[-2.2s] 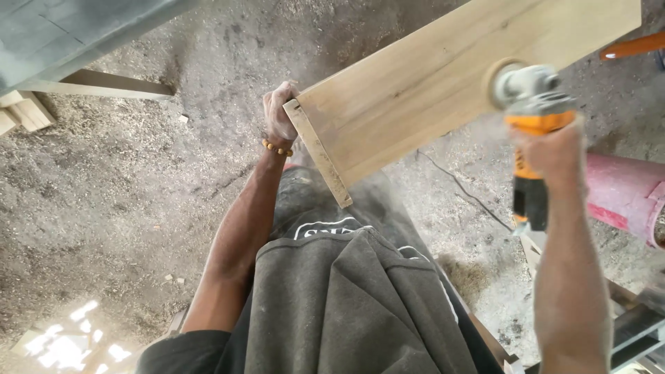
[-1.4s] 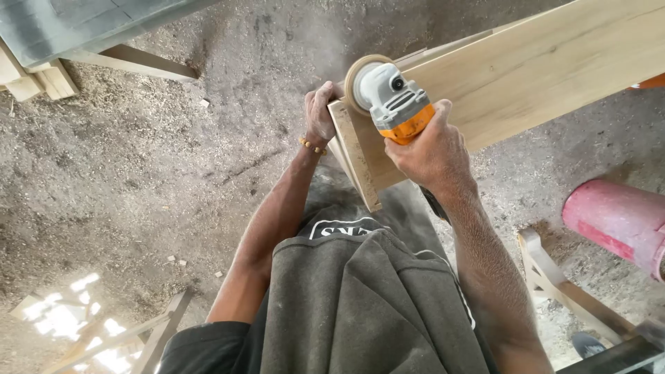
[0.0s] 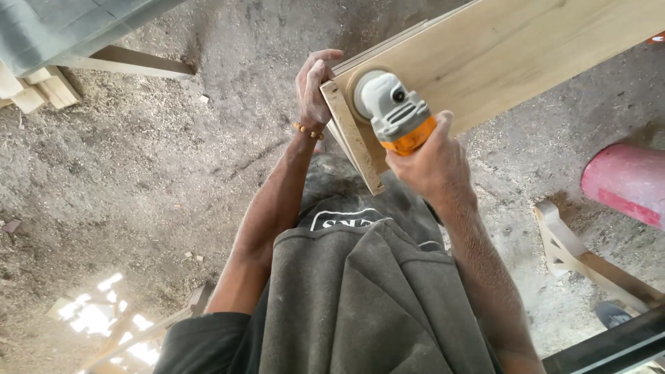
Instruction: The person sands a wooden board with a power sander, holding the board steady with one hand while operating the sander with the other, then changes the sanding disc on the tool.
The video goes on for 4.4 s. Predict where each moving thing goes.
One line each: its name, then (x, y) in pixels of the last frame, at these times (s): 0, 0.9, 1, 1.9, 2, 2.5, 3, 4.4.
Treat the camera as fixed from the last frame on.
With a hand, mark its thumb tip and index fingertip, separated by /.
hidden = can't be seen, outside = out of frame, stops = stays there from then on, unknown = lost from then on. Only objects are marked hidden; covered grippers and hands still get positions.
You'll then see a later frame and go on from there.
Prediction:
orange and grey power sander: (405, 128) (426, 186) (443, 175) (398, 113) (390, 110) (449, 89) (586, 43) (545, 93)
long wooden shelf box made of boards: (504, 57) (488, 69) (488, 65) (500, 46) (501, 47) (518, 44) (495, 66) (492, 62)
left hand: (316, 62)/(337, 53) (310, 61)/(331, 55) (309, 62)/(330, 55) (300, 62)/(313, 45) (299, 62)/(313, 46) (301, 68)/(320, 62) (299, 87)/(314, 103) (292, 81)/(308, 99)
right hand: (389, 151)/(429, 122) (410, 204)/(450, 175) (421, 192)/(467, 164) (384, 139)/(427, 102) (375, 136)/(416, 99) (437, 118)/(485, 70) (551, 66)/(608, 33) (515, 108)/(561, 83)

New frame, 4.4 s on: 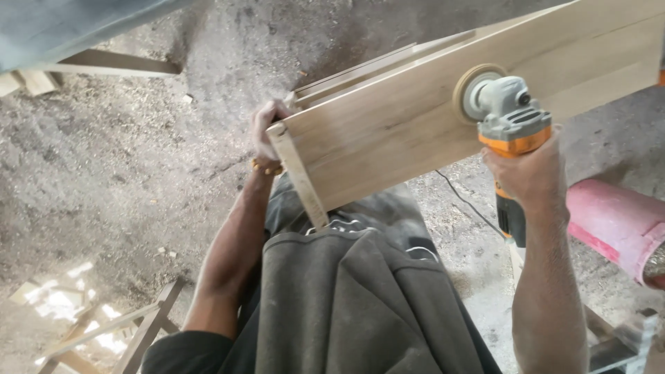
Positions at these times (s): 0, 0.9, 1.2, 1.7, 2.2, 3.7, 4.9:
orange and grey power sander: (514, 138) (380, 201) (450, 179) (597, 139) outside (478, 201) (233, 155)
long wooden shelf box made of boards: (468, 104) (469, 98) (481, 100) (480, 104) (461, 104) (462, 96) (309, 178)
left hand: (272, 105)/(288, 122) (278, 96)/(294, 111) (306, 120)/(298, 108) (304, 142)/(294, 125) (264, 126)/(282, 140) (292, 92)/(299, 97) (255, 192)/(239, 178)
right hand: (486, 150)/(530, 131) (364, 219)/(404, 190) (432, 201)/(484, 162) (563, 157)/(627, 134) (659, 116)/outside (445, 211)/(497, 199) (240, 175)/(235, 134)

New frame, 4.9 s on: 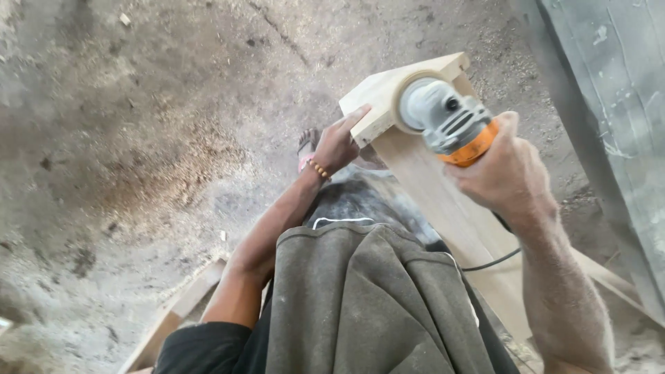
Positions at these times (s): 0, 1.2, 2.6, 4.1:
orange and grey power sander: (464, 138) (458, 134) (478, 125) (586, 91)
long wooden shelf box made of boards: (447, 197) (464, 185) (477, 179) (490, 156)
left hand: (360, 131)/(368, 106) (383, 121)/(394, 99) (396, 119)/(403, 91) (394, 149)/(394, 113)
right hand: (451, 164)/(494, 130) (452, 153)/(487, 122) (473, 152)/(500, 119) (551, 113)/(616, 81)

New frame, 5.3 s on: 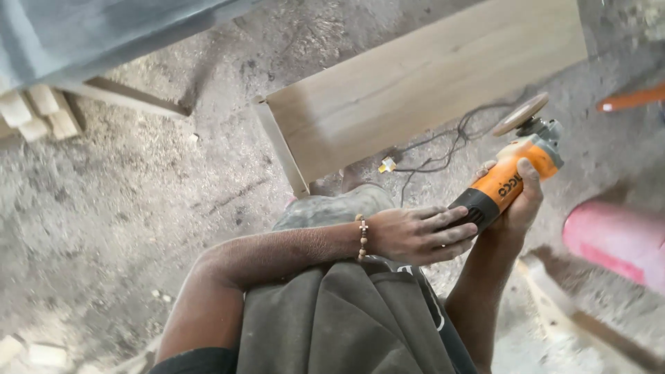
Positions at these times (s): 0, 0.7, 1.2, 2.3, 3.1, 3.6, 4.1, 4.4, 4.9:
orange and grey power sander: (514, 175) (513, 271) (487, 283) (499, 308) (517, 303) (491, 283) (457, 297) (454, 304) (449, 318)
long wooden shelf box made of boards: (426, 88) (381, 105) (453, 106) (443, 132) (315, 172) (281, 167) (305, 142) (330, 144) (380, 150)
left hand: (444, 248)/(469, 241) (208, 115)/(232, 118) (305, 74)/(329, 87) (435, 100)/(404, 111) (354, 139)/(330, 155) (292, 142)/(275, 133) (223, 156)/(211, 143) (174, 172)/(167, 169) (273, 176)/(246, 170)
right hand: (526, 162)/(512, 148) (534, 258)/(525, 251) (506, 274)/(499, 271) (514, 298)/(505, 300) (525, 291)/(522, 293) (492, 269)/(491, 271) (461, 281)/(458, 282) (460, 293)/(458, 294) (460, 303)/(456, 303)

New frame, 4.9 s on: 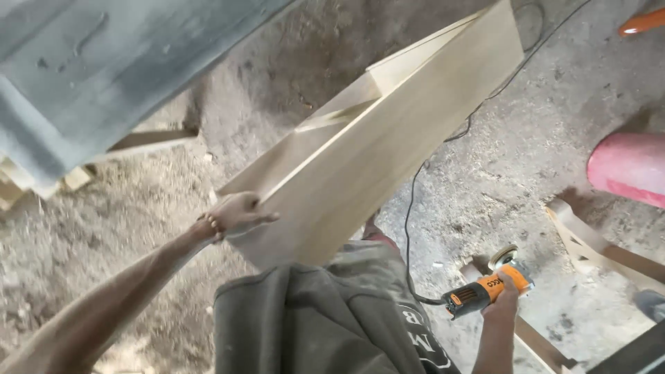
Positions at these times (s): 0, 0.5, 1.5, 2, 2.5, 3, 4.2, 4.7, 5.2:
orange and grey power sander: (492, 286) (477, 276) (469, 268) (504, 246) (527, 199) (490, 172) (404, 151) (491, 88) (408, 138)
long wooden shelf box made of boards: (374, 145) (362, 101) (374, 130) (362, 136) (337, 123) (337, 123) (446, 93) stops
left hand: (275, 218)/(250, 219) (337, 94)/(316, 93) (408, 63)/(381, 88) (388, 95)/(371, 103) (414, 180)/(413, 148) (453, 247)/(468, 238) (296, 146)/(304, 162) (297, 151)/(306, 166) (300, 152)/(307, 166)
right hand: (499, 269)/(496, 269) (492, 269)/(491, 266) (473, 256)/(473, 261) (497, 241)/(504, 233) (539, 182)/(524, 174) (499, 156)/(489, 148) (391, 173)/(422, 137) (466, 112)/(502, 77) (395, 160)/(423, 125)

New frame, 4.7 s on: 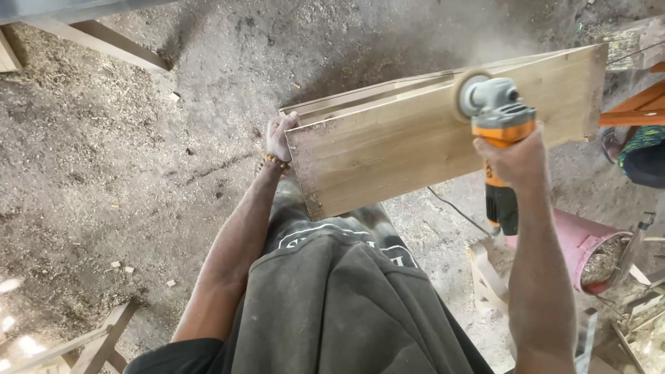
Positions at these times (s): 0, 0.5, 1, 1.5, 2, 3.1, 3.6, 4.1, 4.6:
orange and grey power sander: (503, 130) (423, 144) (425, 143) (472, 136) (344, 156) (377, 172) (366, 196) (377, 204) (393, 195)
long wooden shelf box made of boards: (447, 127) (448, 125) (455, 121) (454, 126) (446, 118) (452, 115) (446, 106) (441, 103) (439, 105)
left hand: (292, 114)/(294, 134) (296, 116)/(296, 135) (295, 115)/(295, 132) (302, 112)/(303, 131) (302, 105)/(312, 117) (311, 94)/(306, 113) (311, 87)/(307, 104) (309, 82)/(310, 100) (299, 80)/(300, 99)
right hand: (476, 142)/(512, 125) (404, 159)/(440, 137) (401, 163)/(437, 132) (445, 147)/(470, 132) (334, 173)/(370, 144) (357, 187)/(394, 165) (355, 210)/(395, 178) (358, 223)/(395, 190) (377, 214)/(413, 183)

